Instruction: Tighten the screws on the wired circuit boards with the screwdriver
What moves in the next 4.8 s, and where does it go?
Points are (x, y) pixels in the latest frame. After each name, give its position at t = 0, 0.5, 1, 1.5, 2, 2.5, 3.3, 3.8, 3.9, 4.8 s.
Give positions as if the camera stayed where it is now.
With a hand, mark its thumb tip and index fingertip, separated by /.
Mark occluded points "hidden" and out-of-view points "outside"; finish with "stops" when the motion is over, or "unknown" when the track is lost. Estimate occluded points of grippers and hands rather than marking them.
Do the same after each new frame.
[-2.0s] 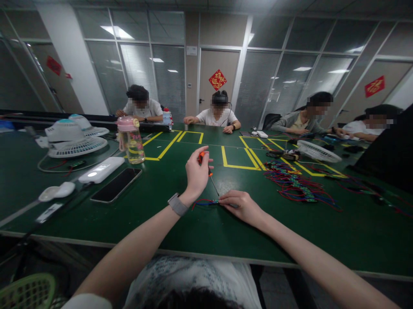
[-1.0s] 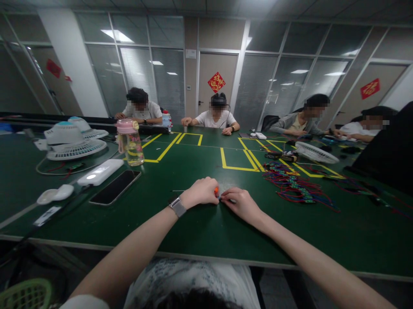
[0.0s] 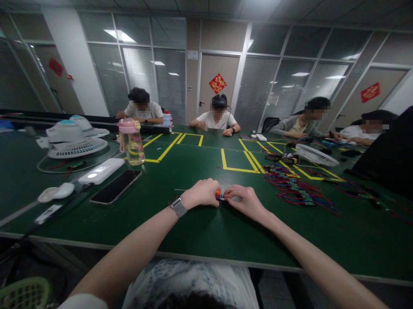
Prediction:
orange and black screwdriver: (216, 192) (202, 162) (202, 162) (206, 164) stops
small wired circuit board: (223, 197) (228, 191) (223, 199) (318, 224) (324, 223) (320, 223) (322, 224) (315, 214) (314, 212) (309, 206)
left hand: (217, 204)/(217, 199) (219, 165)/(216, 161) (214, 160)/(215, 161) (214, 163)/(217, 163) (213, 163)/(217, 163) stops
right hand: (227, 197)/(225, 202) (228, 191)/(229, 194) (228, 200)/(229, 204) (323, 232)/(324, 233) (330, 230)/(330, 229) (327, 229)/(324, 227) (326, 227)/(322, 230) (322, 225)/(316, 216) (322, 224)/(314, 213) (316, 224)/(310, 208)

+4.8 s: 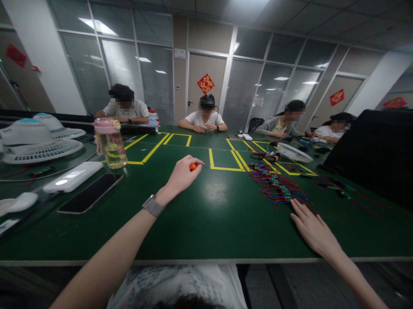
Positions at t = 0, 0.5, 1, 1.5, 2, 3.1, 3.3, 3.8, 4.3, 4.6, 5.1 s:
orange and black screwdriver: (192, 167) (193, 167) (193, 167) (191, 166) (191, 167) (192, 167) (192, 167) (190, 165) (193, 177) (197, 180) (200, 183)
small wired circuit board: hidden hidden hidden hidden hidden (248, 164) (246, 163) (214, 167) (198, 207) (200, 207) (202, 207)
left hand: (201, 166)/(205, 166) (201, 166)/(205, 166) (201, 166)/(205, 167) (200, 165)/(204, 165) (200, 165)/(205, 166) (199, 166)/(205, 167) (199, 166)/(205, 167) (199, 163)/(203, 162) (193, 151)/(195, 158) (200, 155)/(200, 164) (206, 160)/(205, 169)
right hand: (294, 216)/(289, 202) (294, 216)/(291, 201) (292, 180)/(293, 168) (260, 161)/(253, 161) (256, 167)/(252, 166) (245, 161)/(247, 159) (243, 160)/(247, 160) (217, 169)/(216, 169) (202, 211)/(197, 210) stops

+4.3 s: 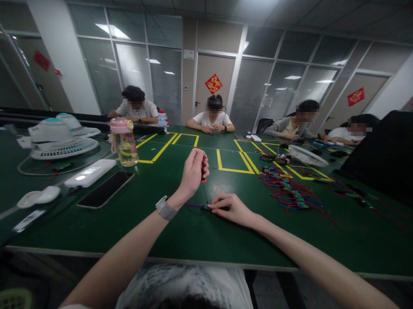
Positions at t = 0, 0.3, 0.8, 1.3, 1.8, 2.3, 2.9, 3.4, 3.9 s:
orange and black screwdriver: (203, 178) (207, 181) (210, 185) (215, 183) (219, 183) (215, 184) stops
left hand: (203, 152)/(205, 159) (211, 156)/(210, 166) (217, 161)/(215, 171) (221, 168)/(225, 172) (228, 173)/(235, 167) (226, 170)/(229, 168) (221, 166)/(226, 166) (218, 164)/(227, 161) (220, 165)/(227, 160)

